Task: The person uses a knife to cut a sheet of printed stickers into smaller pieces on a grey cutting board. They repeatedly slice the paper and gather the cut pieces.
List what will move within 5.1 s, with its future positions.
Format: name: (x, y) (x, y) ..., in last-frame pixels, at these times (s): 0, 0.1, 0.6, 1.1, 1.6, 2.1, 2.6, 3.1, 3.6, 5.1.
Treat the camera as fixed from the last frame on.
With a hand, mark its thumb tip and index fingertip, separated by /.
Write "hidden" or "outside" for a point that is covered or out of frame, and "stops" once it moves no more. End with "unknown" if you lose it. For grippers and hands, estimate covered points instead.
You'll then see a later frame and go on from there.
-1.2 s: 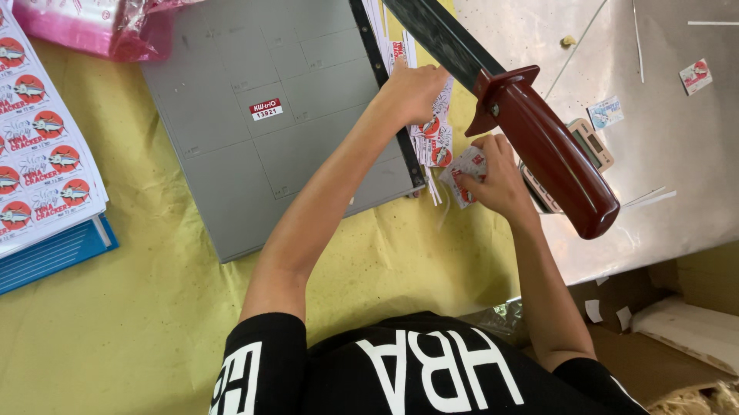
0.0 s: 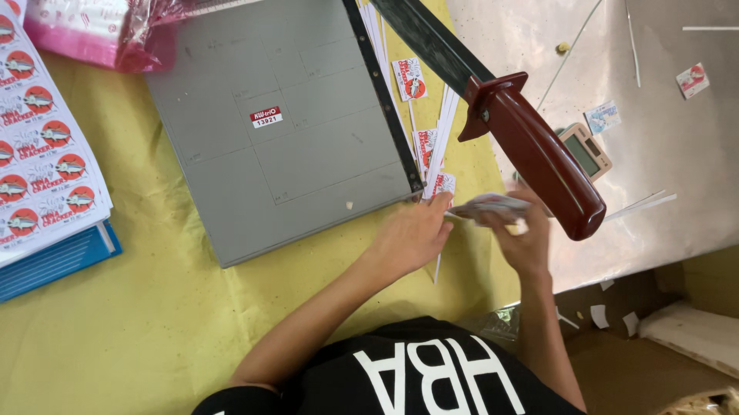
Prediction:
stack of cut red-and-white stickers: (491, 209) (475, 207) (607, 144) outside stops
small stack of cut red-and-white stickers: (441, 187) (441, 187) (441, 187) (441, 187) (442, 183) (557, 148) (477, 140) (461, 185) hidden hidden
cut red-and-white sticker: (409, 78) (409, 78) (409, 78) (409, 78) (409, 78) (409, 78) (419, 89) (437, 116) hidden hidden
cut red-and-white sticker: (426, 148) (426, 148) (426, 148) (426, 148) (426, 148) (426, 148) (426, 148) (426, 148) (442, 125) hidden
bunch of white paper strips: (439, 150) (439, 150) (439, 150) (444, 179) (436, 171) (450, 185) (460, 236) stops
left hand: (445, 220)/(442, 197) (450, 229)/(446, 191) (453, 255)/(461, 227) (428, 255)/(436, 232) (415, 250)/(425, 216) (415, 255)/(426, 227) (417, 131)/(426, 115) (417, 135)/(427, 95) (430, 131)/(419, 95) (518, 82)/(537, 68)
right hand: (484, 208)/(492, 194) (467, 214)/(475, 202) outside outside (443, 199)/(457, 152) (550, 144)/(536, 136) (490, 130)/(521, 92) (471, 192)/(453, 150) (507, 109)/(531, 83) outside

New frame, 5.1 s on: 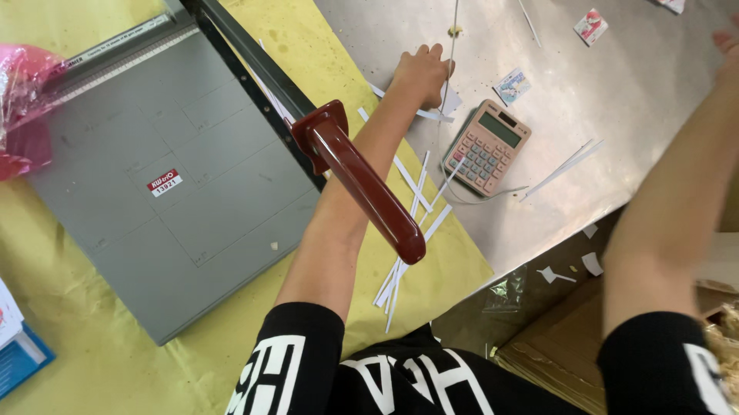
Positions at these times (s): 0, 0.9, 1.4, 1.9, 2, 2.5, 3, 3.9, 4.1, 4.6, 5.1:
cut sticker with white back: (449, 101) (435, 96) (445, 136) (601, 34) hidden hidden hidden hidden hidden hidden hidden
bunch of white paper strips: (406, 256) (406, 256) (406, 256) (406, 256) (406, 256) (404, 239) (413, 247) (531, 292) hidden hidden hidden
bundle of long white paper strips: (273, 99) (273, 99) (273, 99) (273, 99) (273, 99) (245, 94) (365, 186) hidden hidden hidden hidden
sheet of printed stickers: (7, 314) (7, 314) (7, 314) (7, 314) (7, 314) (7, 314) (7, 314) (7, 314) (7, 314) outside (58, 346)
left hand: (427, 95)/(441, 78) (422, 106)/(424, 75) (434, 132)/(435, 132) (411, 130)/(411, 96) (409, 136)/(403, 105) (422, 280)/(404, 225) (420, 280)/(425, 253) (430, 332)/(423, 302) (149, 291)/(106, 273) outside (275, 265)/(257, 267)
right hand: outside (548, 116)/(560, 105) (460, 147)/(469, 128) (631, 34)/(638, 24) (574, 65)/(582, 49) (267, 113)/(250, 94) (381, 197)/(365, 180) (518, 291)/(511, 268) (515, 278)/(514, 266) (414, 192)/(427, 202) (376, 380)/(350, 378)

